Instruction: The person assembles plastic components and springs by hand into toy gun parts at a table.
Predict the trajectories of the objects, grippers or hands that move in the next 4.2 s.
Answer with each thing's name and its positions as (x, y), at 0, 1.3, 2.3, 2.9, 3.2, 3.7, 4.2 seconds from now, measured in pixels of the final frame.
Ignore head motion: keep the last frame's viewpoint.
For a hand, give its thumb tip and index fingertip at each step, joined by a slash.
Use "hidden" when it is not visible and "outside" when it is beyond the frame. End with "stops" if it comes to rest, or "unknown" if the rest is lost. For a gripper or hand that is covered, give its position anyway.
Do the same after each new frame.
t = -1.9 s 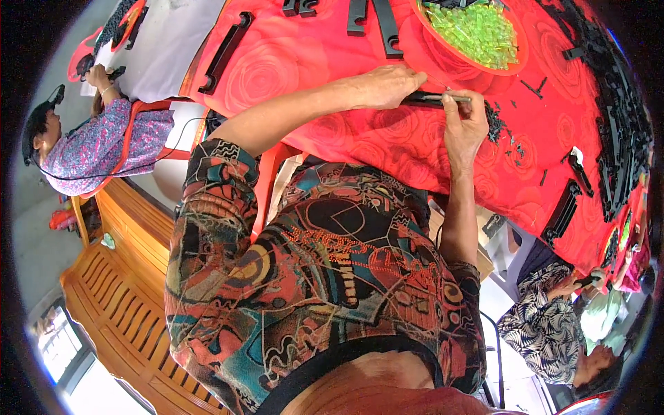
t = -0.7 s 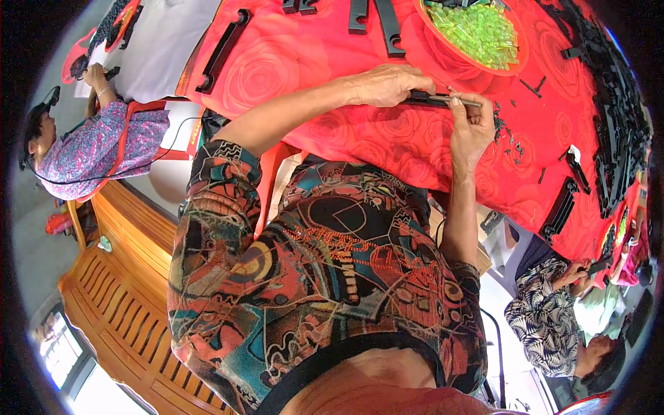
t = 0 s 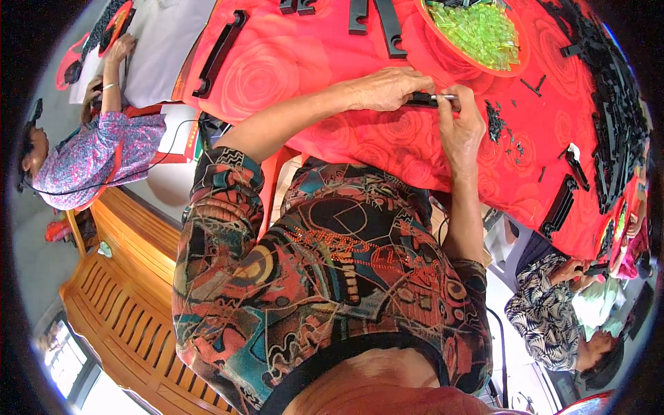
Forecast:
long black plastic toy gun part: (419, 100) (428, 106) (425, 98) (427, 102) (427, 104) (416, 120) (396, 97)
thin metal rod tool: (447, 96) (453, 109) (450, 137) (421, 125) (421, 124) (437, 148) (393, 153)
left hand: (407, 95)/(427, 90) (420, 99)/(433, 97) (412, 95)/(411, 84) (402, 112)/(415, 100) (400, 112)/(415, 101) (390, 111)/(408, 108) (405, 112)/(378, 88)
right hand: (442, 99)/(450, 91) (445, 106)/(453, 101) (439, 124)/(451, 103) (422, 128)/(426, 101) (420, 126)/(423, 102) (430, 147)/(445, 136) (378, 144)/(404, 145)

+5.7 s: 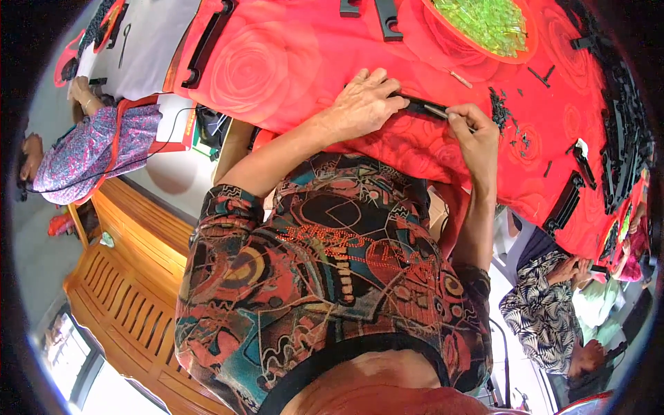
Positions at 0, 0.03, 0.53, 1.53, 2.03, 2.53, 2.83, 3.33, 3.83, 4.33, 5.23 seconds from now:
long black plastic toy gun part: (407, 103) (406, 103) (402, 103) (400, 102) (403, 103) (401, 108) (399, 106) (407, 103) (406, 93) (388, 84) (402, 96)
thin metal rod tool: (445, 114) (445, 114) (440, 115) (439, 112) (439, 114) (440, 116) (438, 115) (464, 112) (470, 124) (464, 123) (459, 115)
left hand: (391, 110)/(402, 102) (391, 110)/(403, 102) (392, 112)/(401, 103) (389, 113)/(395, 105) (391, 114)/(397, 106) (393, 119)/(399, 109) (390, 119)/(397, 110) (389, 107)/(394, 101) (409, 114)/(403, 102) (415, 147)/(400, 132) (354, 114)/(359, 106)
right hand: (451, 116)/(448, 112) (450, 115)/(447, 112) (440, 117)/(446, 114) (434, 112)/(443, 113) (438, 113)/(446, 116) (439, 116)/(448, 121) (434, 114)/(443, 117) (463, 113)/(470, 120) (469, 124)/(469, 127) (464, 123)/(463, 125) (459, 121)/(460, 114)

